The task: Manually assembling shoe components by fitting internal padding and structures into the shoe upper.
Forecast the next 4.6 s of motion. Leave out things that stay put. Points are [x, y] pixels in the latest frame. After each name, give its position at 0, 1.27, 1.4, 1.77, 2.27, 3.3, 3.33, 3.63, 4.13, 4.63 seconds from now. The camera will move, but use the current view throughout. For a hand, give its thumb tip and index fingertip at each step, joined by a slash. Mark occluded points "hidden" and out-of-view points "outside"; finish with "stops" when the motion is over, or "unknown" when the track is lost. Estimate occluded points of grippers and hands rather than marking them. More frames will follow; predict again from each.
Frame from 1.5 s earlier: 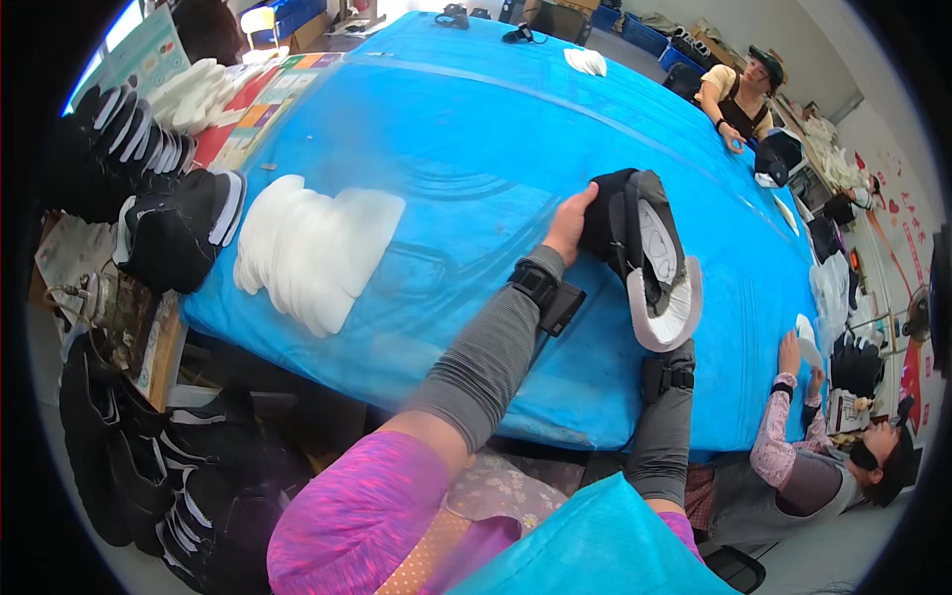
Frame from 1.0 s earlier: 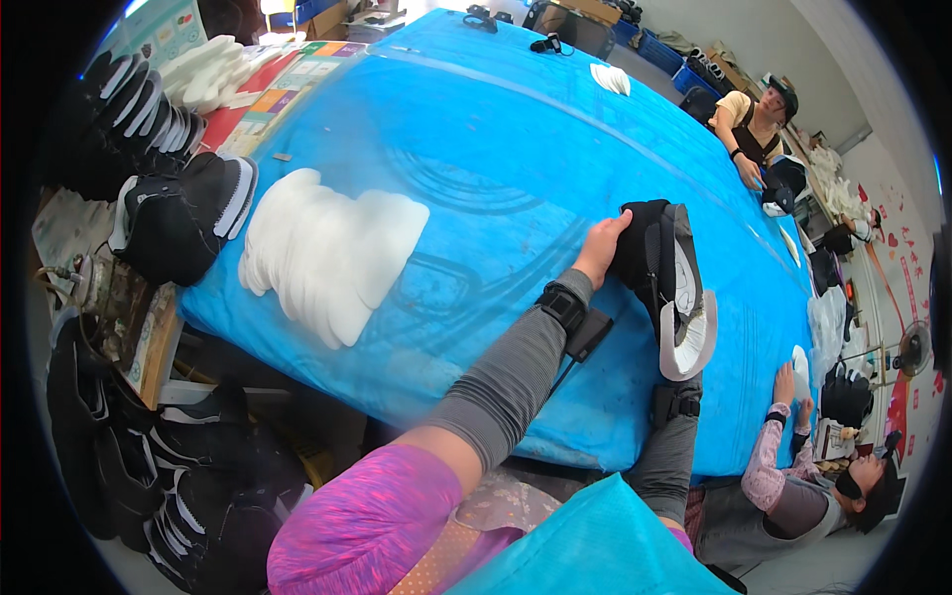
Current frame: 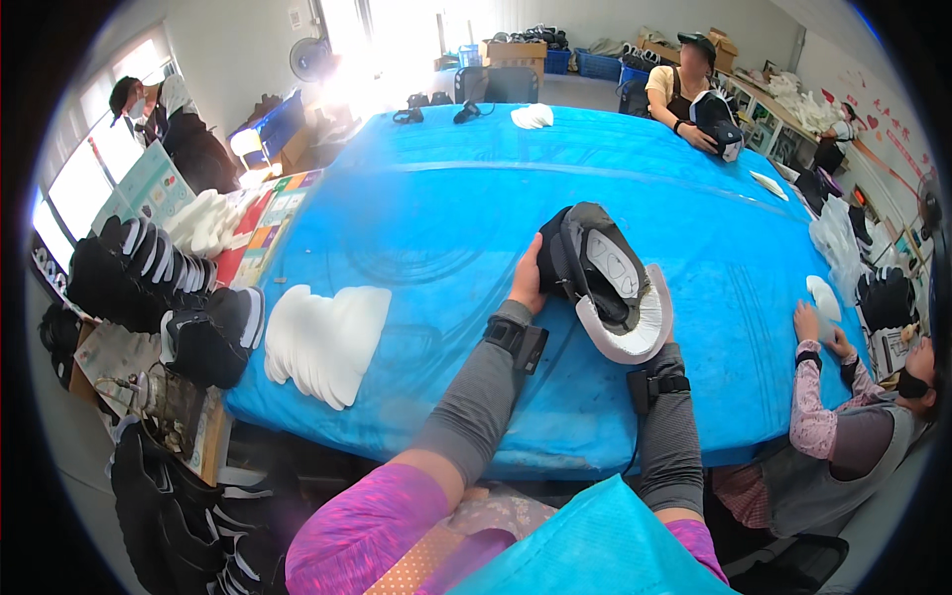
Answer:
black shoe upper with white lining: [601, 280] [603, 281] [602, 280] [602, 281] [602, 281] [602, 282] [605, 283] [609, 283] [552, 288] [592, 325]
left hand: [537, 234]/[560, 237] [537, 235]/[559, 240] [535, 234]/[556, 242] [535, 234]/[555, 243] [536, 234]/[557, 239] [536, 234]/[556, 244] [538, 234]/[558, 244] [536, 236]/[553, 242] [516, 261]/[532, 272] [544, 250]/[552, 260]
right hand: [655, 271]/[629, 264] [656, 276]/[639, 269] [655, 276]/[636, 269] [655, 277]/[638, 269] [656, 280]/[641, 272] [648, 287]/[646, 268] [650, 287]/[648, 268] [657, 282]/[648, 268] [654, 276]/[620, 282] [634, 278]/[614, 277]

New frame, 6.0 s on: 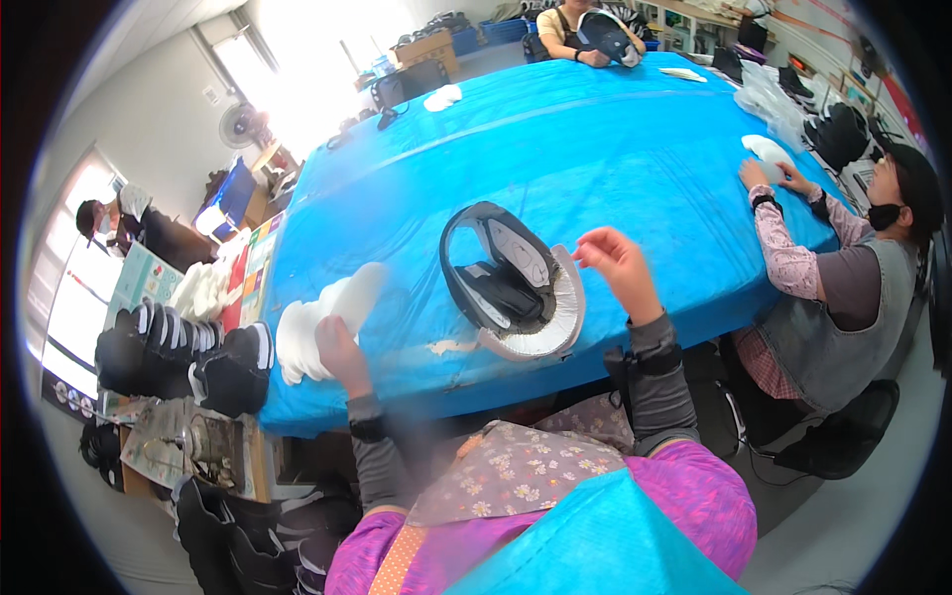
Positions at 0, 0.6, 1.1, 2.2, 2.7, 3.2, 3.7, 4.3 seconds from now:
black shoe upper with white lining: [510, 283] [510, 283] [510, 283] [502, 287] [512, 319] stops
white heel stiffener piece: [353, 300] [487, 320] [489, 324] [493, 235] [481, 256] stops
left hand: [340, 318]/[334, 312] [444, 345]/[451, 310] [483, 340]/[484, 312] [456, 216]/[467, 205] [453, 239]/[476, 237] [455, 239]/[478, 238] [456, 238]/[477, 239] [466, 251]/[463, 247]
right hand: [583, 251]/[578, 244] [532, 329]/[527, 319] [484, 371]/[509, 333] [497, 284]/[528, 246] [481, 300]/[519, 271] [477, 296]/[520, 266] [477, 294]/[519, 266] [470, 300]/[510, 268]

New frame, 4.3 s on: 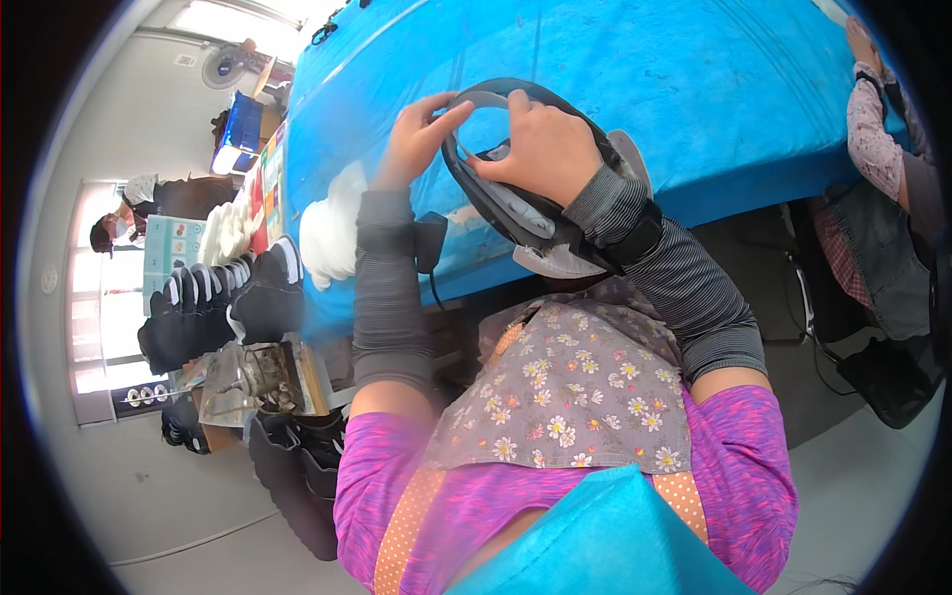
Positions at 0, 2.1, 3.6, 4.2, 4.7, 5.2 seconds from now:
black shoe upper with white lining: [538, 181] [559, 168] [544, 193] [536, 217] [532, 212] [534, 206]
left hand: [458, 104]/[460, 101] [456, 120]/[481, 93] [480, 143]/[483, 123] [483, 147]/[479, 137] [475, 162]/[470, 154] [474, 169]/[467, 159]
right hand: [477, 162]/[522, 114] [496, 161]/[487, 141] [539, 112]/[529, 103] [524, 134]/[514, 127] [523, 138]/[510, 130] [537, 137]/[528, 129]

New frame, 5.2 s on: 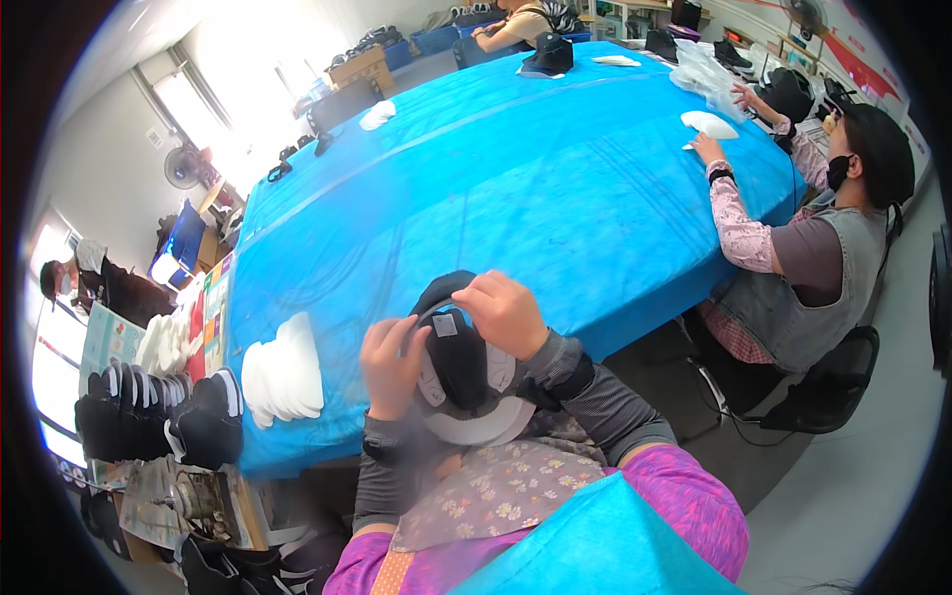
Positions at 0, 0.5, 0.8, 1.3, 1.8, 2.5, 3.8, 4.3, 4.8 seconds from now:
black shoe upper with white lining: [466, 358] [467, 357] [469, 355] [468, 355] [468, 357] [469, 357] [467, 362] [454, 368] [460, 378]
left hand: [419, 328]/[414, 320] [410, 330]/[407, 321] [415, 335]/[412, 325] [413, 341]/[410, 330] [407, 339]/[406, 331] [414, 334]/[413, 325] [419, 337]/[416, 326] [424, 333]/[421, 322] [435, 332]/[433, 324]
right hand: [469, 303]/[462, 297] [479, 302]/[482, 295] [487, 300]/[490, 293] [492, 306]/[493, 298] [487, 312]/[491, 302] [497, 309]/[495, 300] [481, 310]/[483, 303] [462, 315]/[454, 306] [458, 313]/[448, 307]

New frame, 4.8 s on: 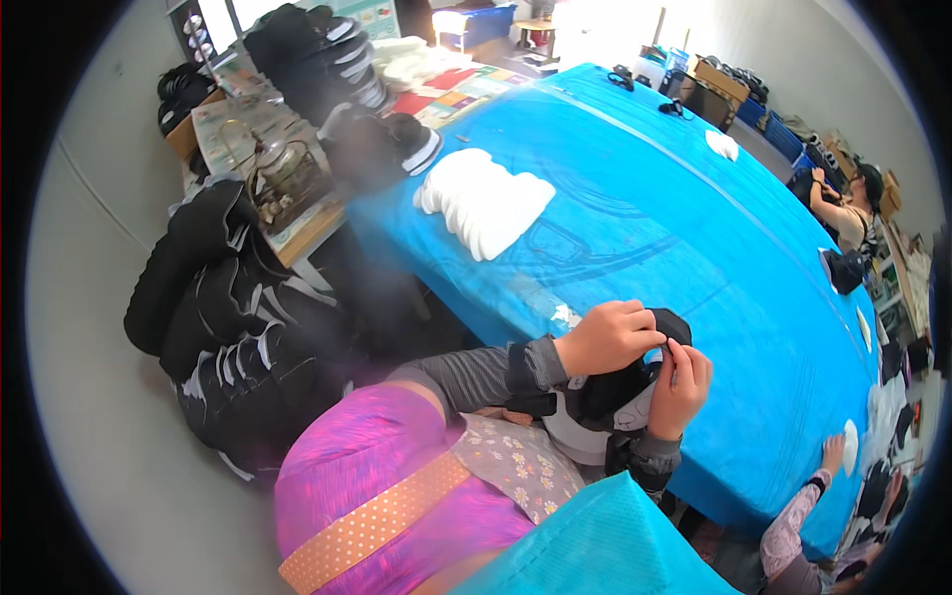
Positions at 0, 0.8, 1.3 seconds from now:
left hand: [647, 344]/[658, 340] [634, 338]/[650, 332] [620, 323]/[641, 318]
right hand: [669, 353]/[673, 342] [682, 374]/[689, 365] [687, 381]/[690, 380]

